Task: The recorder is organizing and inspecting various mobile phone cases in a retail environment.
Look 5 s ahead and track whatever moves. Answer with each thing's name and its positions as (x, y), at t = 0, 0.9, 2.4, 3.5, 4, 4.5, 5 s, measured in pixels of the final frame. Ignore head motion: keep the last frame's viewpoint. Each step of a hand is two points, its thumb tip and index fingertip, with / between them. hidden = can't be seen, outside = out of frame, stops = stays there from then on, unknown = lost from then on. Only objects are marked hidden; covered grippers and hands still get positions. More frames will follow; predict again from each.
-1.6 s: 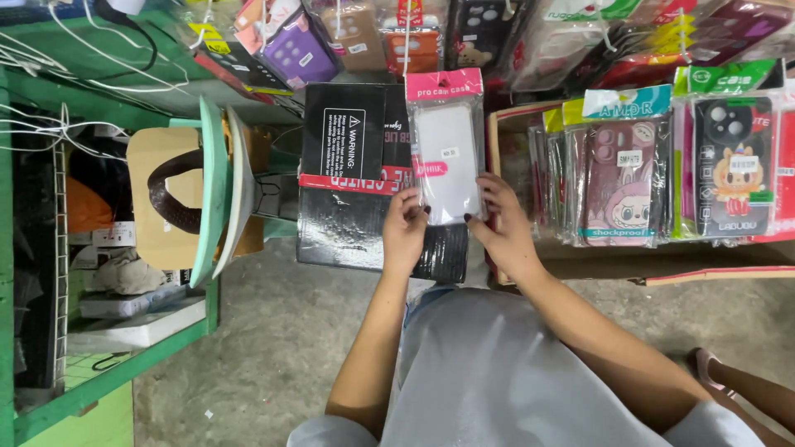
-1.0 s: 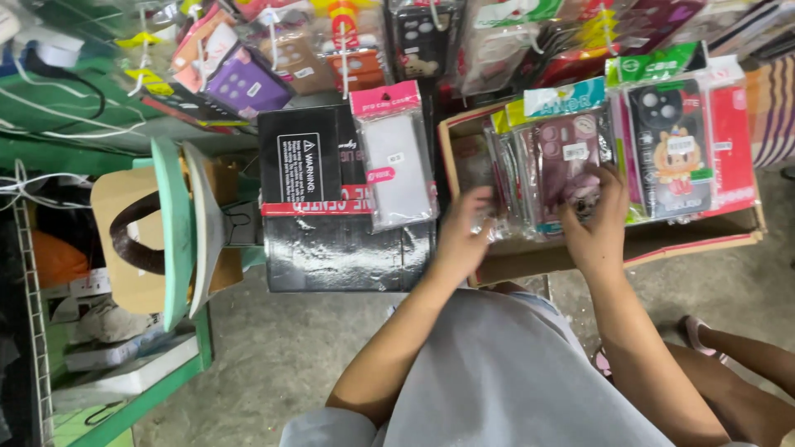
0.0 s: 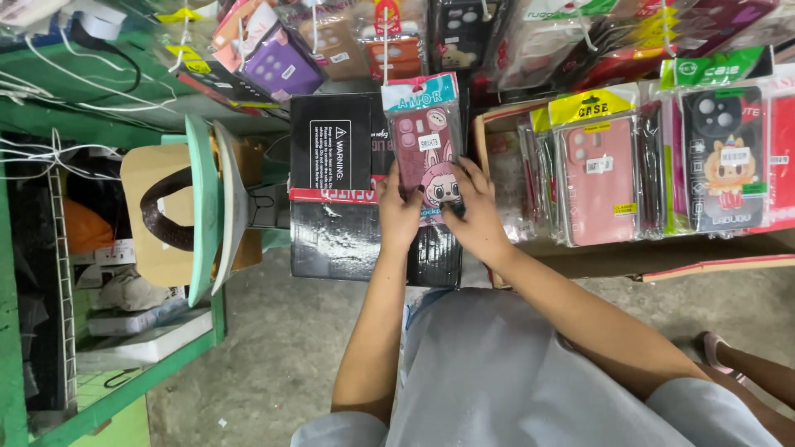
plain pink case with yellow header: (599, 174) (577, 157) (423, 149) hidden hidden hidden hidden
frosted white case in CASE packet: hidden hidden (622, 169) (463, 164) (463, 164) hidden hidden
blue checkered cartoon case: hidden hidden (590, 89) (572, 168) (452, 156) (432, 159) (432, 159)
plain black case with red NEW label: hidden hidden hidden hidden (594, 172) (592, 159) (575, 168)
left hand: (419, 194)/(397, 159) (550, 214)/(540, 167) (552, 205)/(536, 184) (551, 223)/(534, 181) (439, 219)/(413, 182) (530, 226)/(528, 194) (544, 201)/(530, 180)
right hand: (446, 210)/(450, 167) (587, 209)/(615, 166) (599, 197)/(622, 164) (594, 208)/(622, 178) (504, 217)/(498, 177) (574, 200)/(596, 172) (569, 214)/(595, 177)

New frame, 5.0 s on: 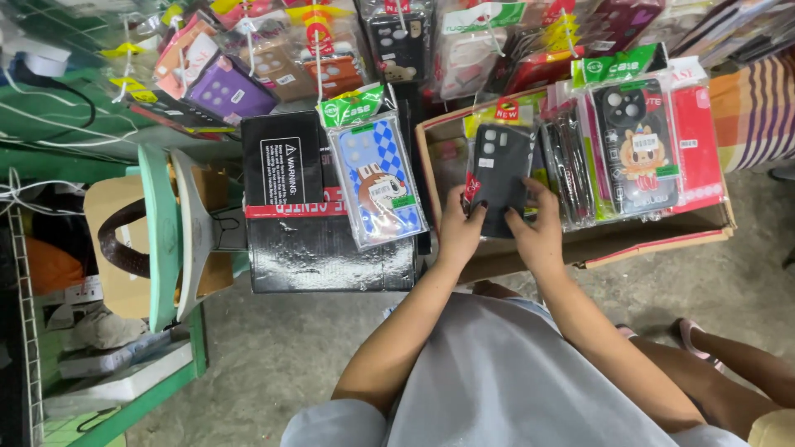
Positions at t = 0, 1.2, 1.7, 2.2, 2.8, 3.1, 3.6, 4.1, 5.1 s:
plain black case with red NEW label: (501, 174) (388, 200) hidden hidden hidden hidden hidden hidden hidden
black heart-and-bow case with red header: hidden hidden hidden hidden (768, 90) outside hidden outside hidden
stack of packaged phone cases: hidden (397, 191) (399, 229) (378, 196) (509, 152) (546, 152) (535, 132) (562, 73) outside
left hand: (484, 206)/(471, 188) (388, 220)/(373, 183) (382, 250)/(356, 202) (386, 239)/(390, 202) (488, 216)/(497, 176) (517, 207)/(540, 162) (513, 187)/(526, 150) (544, 129)/(548, 89) outside
right hand: (507, 217)/(525, 180) (416, 219)/(421, 182) (431, 222)/(418, 216) (448, 189)/(436, 157) (625, 160)/(617, 139) (738, 124)/(721, 103) outside outside outside

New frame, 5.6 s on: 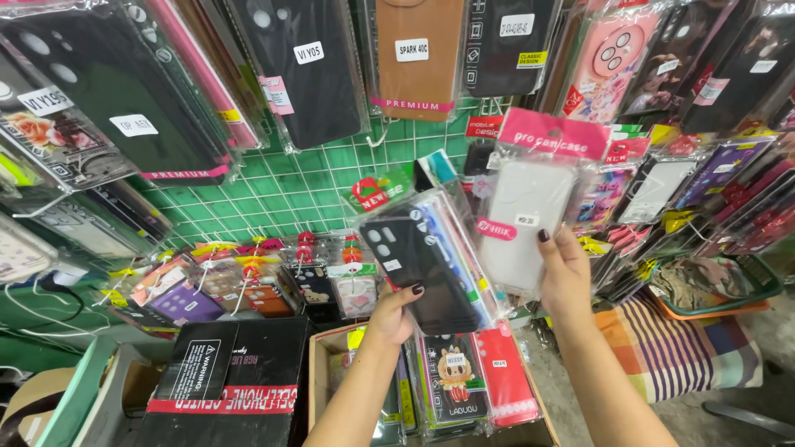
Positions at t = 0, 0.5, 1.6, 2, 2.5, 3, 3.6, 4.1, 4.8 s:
clear case with pink header: (528, 214) (512, 212) (492, 143) (492, 143) (492, 143) hidden hidden hidden hidden
mauve cartoon case with teal header: hidden hidden (493, 219) (527, 213) (500, 182) (499, 170) (499, 170) (499, 170) hidden
plain pink case with yellow header: hidden hidden hidden hidden hidden (476, 239) (507, 229) (519, 213) (494, 172)
stack of packaged phone cases: (429, 263) (401, 270) (439, 261) (415, 256) (431, 261) (445, 257) (440, 258) (403, 252) (404, 257)
left hand: (418, 292)/(424, 262) (388, 299)/(400, 274) (427, 284)/(435, 259) (401, 282)/(413, 260) (414, 288)/(420, 263) (427, 283)/(433, 260) (430, 280)/(435, 258) (395, 274)/(404, 256) (402, 282)/(399, 257)
right hand: (542, 238)/(537, 224) (530, 228)/(521, 220) (516, 268)/(515, 239) (544, 250)/(544, 221) (510, 207)/(517, 201) (514, 246)/(508, 236) (532, 268)/(522, 254) (544, 245)/(535, 230) (506, 214)/(522, 193)

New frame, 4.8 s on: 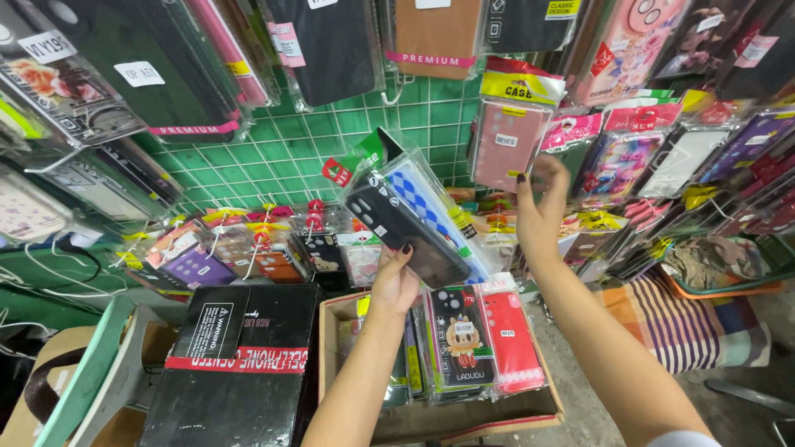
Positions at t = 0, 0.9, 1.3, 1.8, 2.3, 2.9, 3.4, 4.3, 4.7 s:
plain pink case with yellow header: (509, 137) (493, 142) (493, 142) hidden hidden hidden hidden hidden hidden
frosted white case in CASE packet: hidden (547, 177) (541, 176) (504, 149) (504, 149) (504, 149) hidden hidden hidden
blue checkered cartoon case: hidden hidden hidden (453, 216) (517, 206) (543, 183) (512, 150) stops
plain black case with red NEW label: hidden hidden hidden hidden (423, 240) (407, 237) (425, 236) (547, 182) (524, 168)
stack of packaged phone cases: (410, 223) (380, 219) (385, 221) (421, 230) hidden hidden hidden hidden hidden
left hand: (408, 248)/(405, 224) (374, 241)/(376, 221) (381, 245)/(383, 226) (417, 255)/(419, 237) (424, 255)/(423, 235) (405, 254)/(406, 238) (418, 262)/(417, 242) (507, 250)/(501, 223) (494, 230)/(494, 193)
right hand: (519, 181)/(537, 160) (574, 210)/(565, 199) (564, 198)/(556, 191) (533, 184)/(556, 161) (533, 249)/(528, 226) (562, 214)/(556, 196) (540, 191)/(559, 169) (558, 235)/(557, 205) (537, 210)/(562, 176)

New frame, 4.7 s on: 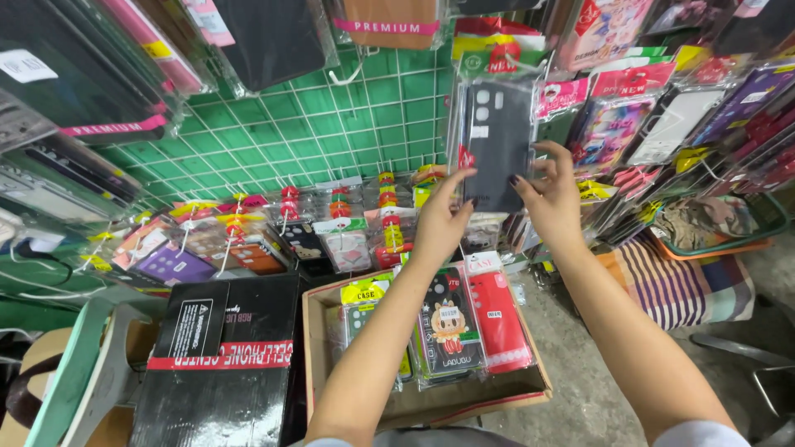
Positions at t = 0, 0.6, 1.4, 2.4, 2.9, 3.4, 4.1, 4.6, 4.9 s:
dark green case with yellow header: (365, 325) (365, 325) (386, 341) (302, 350) (302, 350) (302, 350) hidden hidden hidden
purple case with lime header: hidden hidden hidden (439, 336) (447, 334) (397, 336) (316, 345) (303, 347) (303, 347)
black cartoon case with pink header: hidden hidden hidden hidden hidden (373, 337) (373, 337) (413, 331) (398, 339)
left hand: (471, 207)/(469, 168) (402, 238)/(404, 222) (399, 366)/(391, 350) (387, 373)/(378, 345) (433, 369)/(422, 359) (369, 376)/(362, 349) (287, 376)/(271, 347) (427, 373)/(414, 351) (407, 375)/(398, 357)
right hand: (515, 183)/(539, 146) (519, 229)/(523, 210) (400, 391)/(406, 353) (416, 391)/(427, 363) (419, 402)/(427, 371) (379, 392)/(382, 359) (356, 388)/(351, 359) (418, 386)/(426, 353) (415, 393)/(424, 362)

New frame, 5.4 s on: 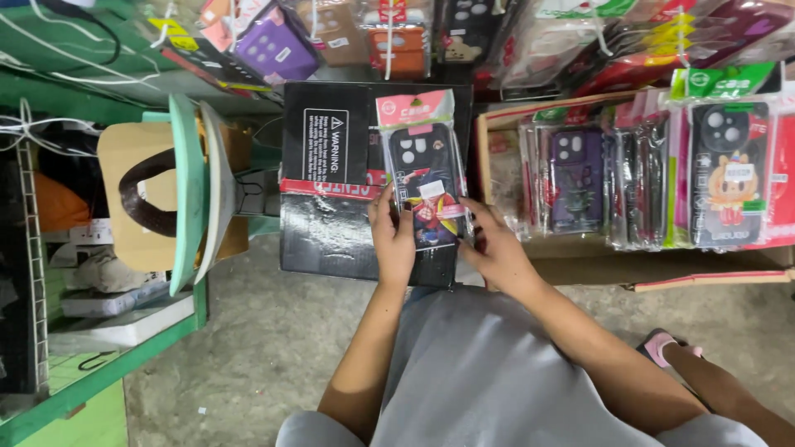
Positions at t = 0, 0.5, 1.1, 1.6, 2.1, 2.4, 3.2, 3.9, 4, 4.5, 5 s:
purple butterfly case: (575, 176) (579, 170) (554, 186) (422, 176) (428, 158) (431, 150) (413, 159) hidden hidden hidden hidden
pink butterfly case with green header: hidden hidden hidden (569, 165) (569, 165) (569, 165) (544, 176) (425, 159) (424, 156) (411, 160) (411, 160)
left hand: (408, 210)/(393, 184) (498, 218)/(497, 191) (529, 210)/(526, 198) (405, 218)/(390, 192) (414, 196)/(397, 172) (424, 189)/(403, 159) (517, 213)/(512, 175) (408, 216)/(401, 185) (413, 216)/(407, 186) (530, 237)/(535, 205) (539, 219)/(535, 189)
right hand: (462, 246)/(463, 198) (547, 220)/(571, 187) (562, 224)/(582, 199) (449, 234)/(448, 195) (449, 214)/(460, 168) (501, 194)/(519, 161) (547, 222)/(566, 198) (453, 220)/(455, 180) (466, 216)/(472, 178) (555, 212)/(581, 182) (555, 213)/(575, 191)

